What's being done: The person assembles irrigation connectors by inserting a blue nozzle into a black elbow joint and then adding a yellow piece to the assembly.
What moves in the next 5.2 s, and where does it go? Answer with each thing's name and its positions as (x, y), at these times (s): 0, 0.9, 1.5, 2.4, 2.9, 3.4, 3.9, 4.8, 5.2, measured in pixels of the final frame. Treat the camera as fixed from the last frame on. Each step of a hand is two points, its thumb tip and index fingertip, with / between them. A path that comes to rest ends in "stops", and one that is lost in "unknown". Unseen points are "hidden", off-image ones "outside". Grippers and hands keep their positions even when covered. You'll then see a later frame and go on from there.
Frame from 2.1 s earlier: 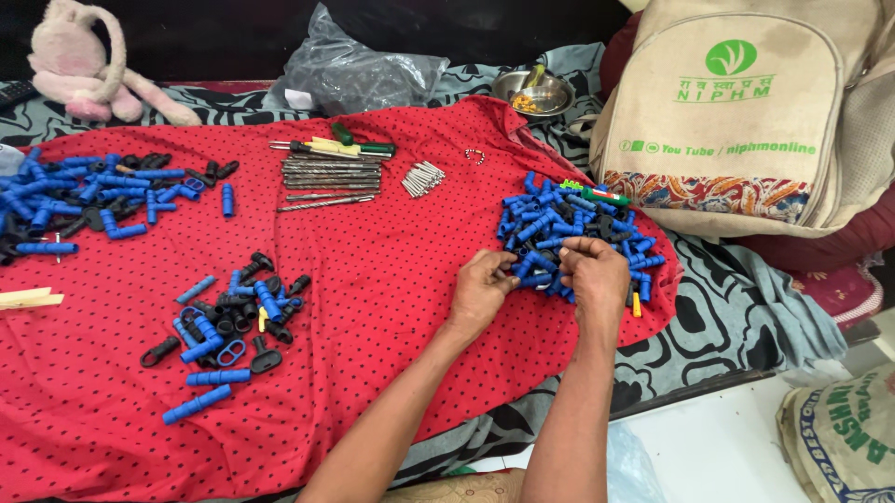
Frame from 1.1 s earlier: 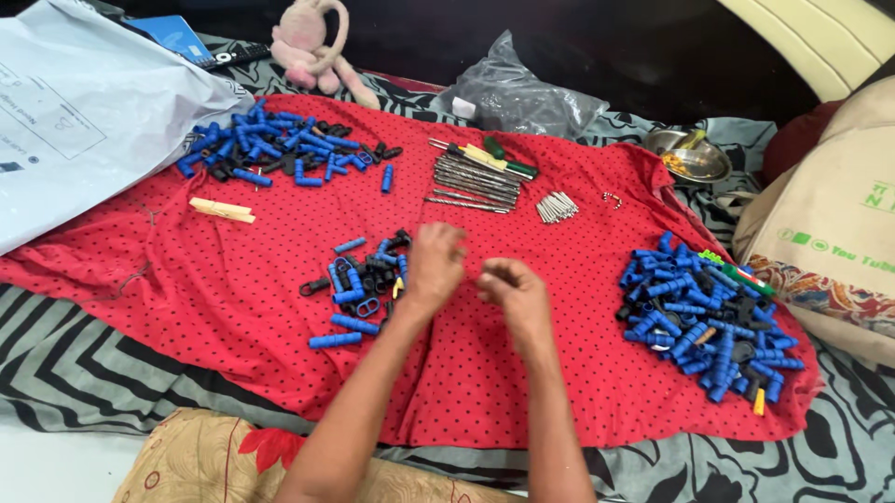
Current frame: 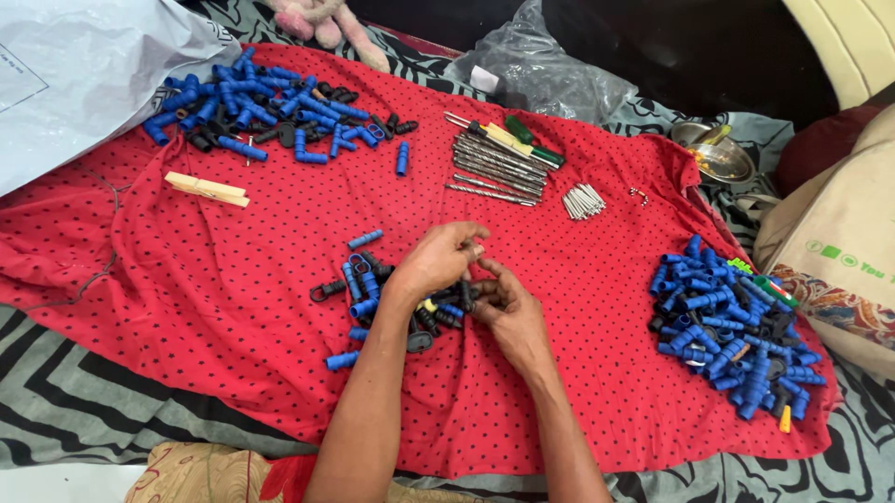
black barbed connector: (466, 293) (503, 266) (518, 268) (543, 256) (672, 283) hidden hidden hidden hidden
blue straight connector: (344, 361) (344, 361) (344, 361) (344, 361) (344, 361) (344, 361) hidden hidden (450, 330)
left hand: (480, 251)/(488, 237) (490, 268)/(503, 258) (517, 259)/(512, 252) (526, 257)/(536, 246) (653, 286)/(661, 278) (737, 287)/(766, 270) (648, 272)/(667, 256) (418, 474)/(420, 450) (466, 324)/(464, 320)
right hand: (479, 302)/(486, 258) (510, 277)/(511, 262) (523, 276)/(522, 251) (562, 263)/(557, 262) (690, 290)/(691, 285) (776, 317)/(806, 300) (743, 302)/(749, 288) (471, 393)/(458, 390) (487, 348)/(476, 328)

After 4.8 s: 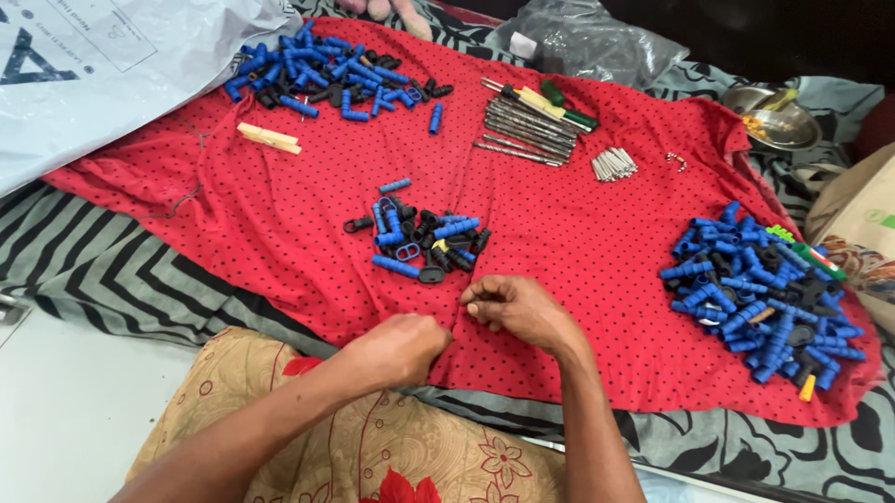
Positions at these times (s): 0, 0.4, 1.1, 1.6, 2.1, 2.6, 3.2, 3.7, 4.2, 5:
blue straight connector: hidden (467, 264) (486, 244) (496, 235) (621, 229) (677, 244) hidden hidden hidden hidden
blue straight connector: (456, 228) (456, 228) (456, 228) (456, 228) (456, 228) (456, 228) (456, 228) (456, 228) (478, 217) (523, 215)
left hand: (423, 374)/(428, 356) (479, 252)/(479, 251) (479, 237)/(489, 232) (489, 234)/(494, 225) (616, 218)/(620, 216) (676, 234)/(683, 225) (761, 244)/(775, 223) (581, 205)/(588, 191) (483, 202)/(478, 199) (487, 209)/(515, 198)
right hand: (475, 310)/(465, 307) (494, 274)/(488, 257) (461, 301)/(450, 283) (478, 302)/(468, 295) (636, 234)/(651, 222) (722, 234)/(715, 237) (789, 268)/(831, 254) (667, 241)/(672, 226) (434, 266)/(444, 231) (519, 247)/(525, 223)

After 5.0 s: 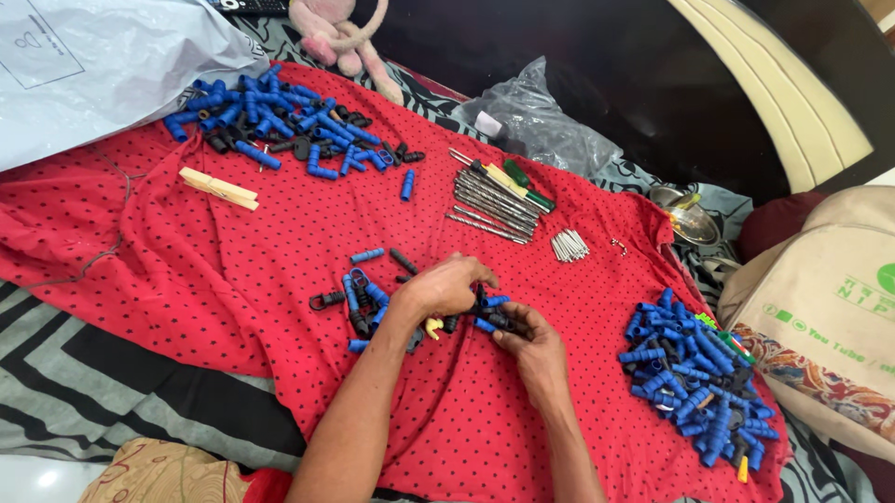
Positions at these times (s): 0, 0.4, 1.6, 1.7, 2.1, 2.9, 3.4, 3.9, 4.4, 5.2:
small black plastic fitting: (480, 293) (510, 300) (543, 298) (544, 297) (546, 296) (586, 307) (669, 332) hidden hidden hidden
left hand: (470, 296)/(496, 284) (506, 310)/(519, 294) (539, 295)/(533, 296) (536, 299)/(535, 298) (536, 295)/(542, 294) (573, 309)/(581, 301) (655, 330)/(666, 323) (660, 332)/(677, 327) (575, 300)/(582, 289) (498, 302)/(509, 285)
right hand: (499, 335)/(503, 308) (524, 315)/(524, 297) (553, 303)/(551, 294) (556, 302)/(552, 294) (554, 304)/(557, 295) (601, 314)/(598, 302) (677, 343)/(680, 333) (712, 363)/(717, 349) (698, 353)/(705, 340) (512, 319)/(514, 292)

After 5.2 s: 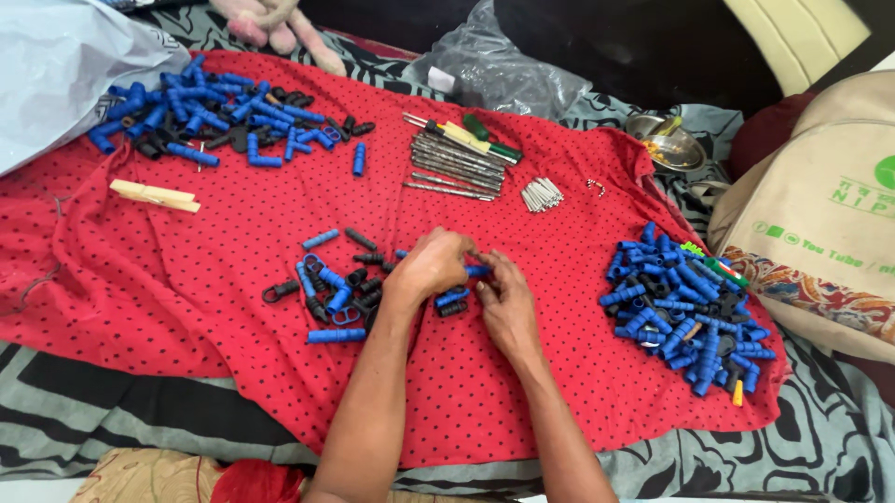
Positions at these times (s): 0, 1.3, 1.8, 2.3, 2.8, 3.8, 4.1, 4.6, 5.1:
blue straight connector: (475, 271) (493, 255) (502, 258) (520, 252) (553, 255) (659, 308) (643, 326) hidden hidden
left hand: (465, 270)/(476, 251) (500, 264)/(505, 257) (502, 256)/(504, 251) (505, 252)/(511, 240) (535, 263)/(543, 247) (634, 303)/(646, 291) (604, 319)/(616, 309) (616, 337)/(619, 320) (625, 320)/(607, 316)
right hand: (481, 286)/(481, 258) (513, 265)/(506, 258) (515, 266)/(514, 253) (531, 266)/(536, 250) (584, 253)/(585, 247) (699, 305)/(704, 300) (699, 302)/(705, 299) (696, 298)/(701, 294) (687, 296)/(690, 291)

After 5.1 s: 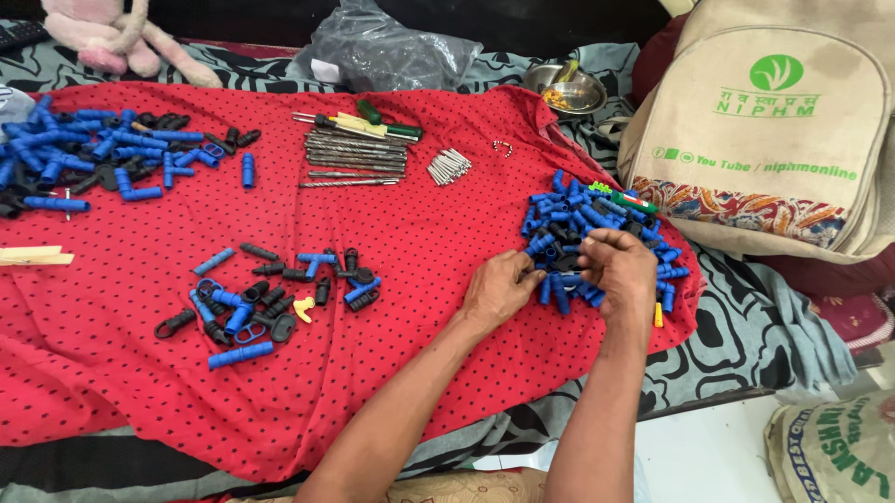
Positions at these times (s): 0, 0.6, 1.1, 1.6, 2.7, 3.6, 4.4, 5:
black ring end cap: (351, 258) (351, 258) (351, 258) (351, 258) (378, 272) (398, 250) (401, 244) (443, 225)
left hand: (541, 275)/(526, 275) (532, 294)/(537, 284) (508, 259)/(510, 253) (503, 252)/(503, 245) (363, 273)/(374, 253) (388, 259)/(396, 240) (397, 240)/(396, 246) (430, 232)/(436, 215)
right hand: (591, 239)/(594, 233) (554, 284)/(553, 295) (578, 252)/(572, 262) (523, 283)/(518, 286) (380, 287)/(372, 265) (406, 252)/(401, 241) (410, 247)/(407, 240) (446, 233)/(450, 225)

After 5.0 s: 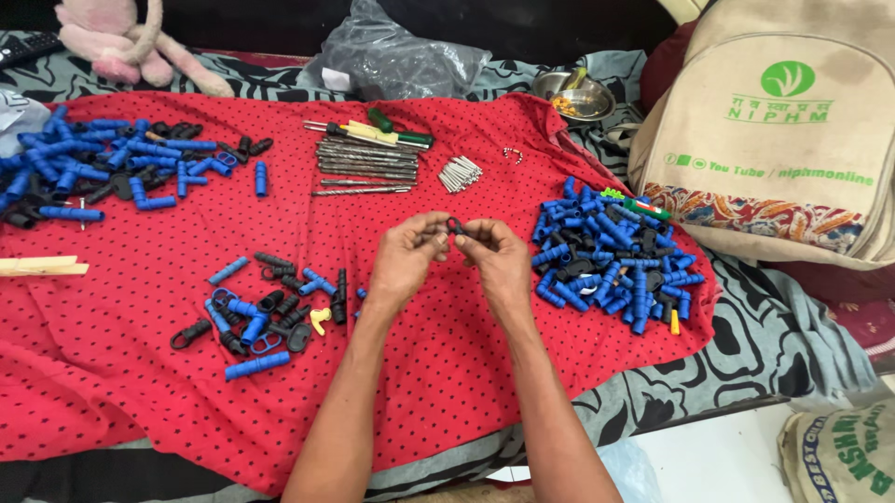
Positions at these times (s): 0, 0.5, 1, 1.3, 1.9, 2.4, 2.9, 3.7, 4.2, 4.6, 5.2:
black ring end cap: (457, 228) (540, 217) hidden hidden hidden hidden hidden hidden hidden hidden hidden
black flat-headed plug: hidden (379, 284) (379, 284) (379, 284) (379, 291) (379, 296) (402, 273) (424, 253) (427, 245) (441, 240) (501, 212)
left hand: (444, 235)/(449, 217) (513, 251)/(523, 214) (553, 257)/(578, 220) (543, 263)/(568, 224) (431, 259)/(444, 229) (365, 274)/(382, 248) (392, 257)/(396, 259) (409, 249)/(415, 241) (409, 237)/(415, 237) (421, 242)/(425, 245) (480, 226)/(483, 215)
right hand: (461, 236)/(465, 228) (544, 228)/(549, 218) (601, 233)/(604, 223) (605, 231)/(609, 220) (468, 260)/(464, 252) (379, 309)/(370, 290) (408, 268)/(402, 255) (432, 256)/(422, 238) (428, 259)/(425, 234) (442, 242)/(436, 239) (517, 223)/(520, 216)

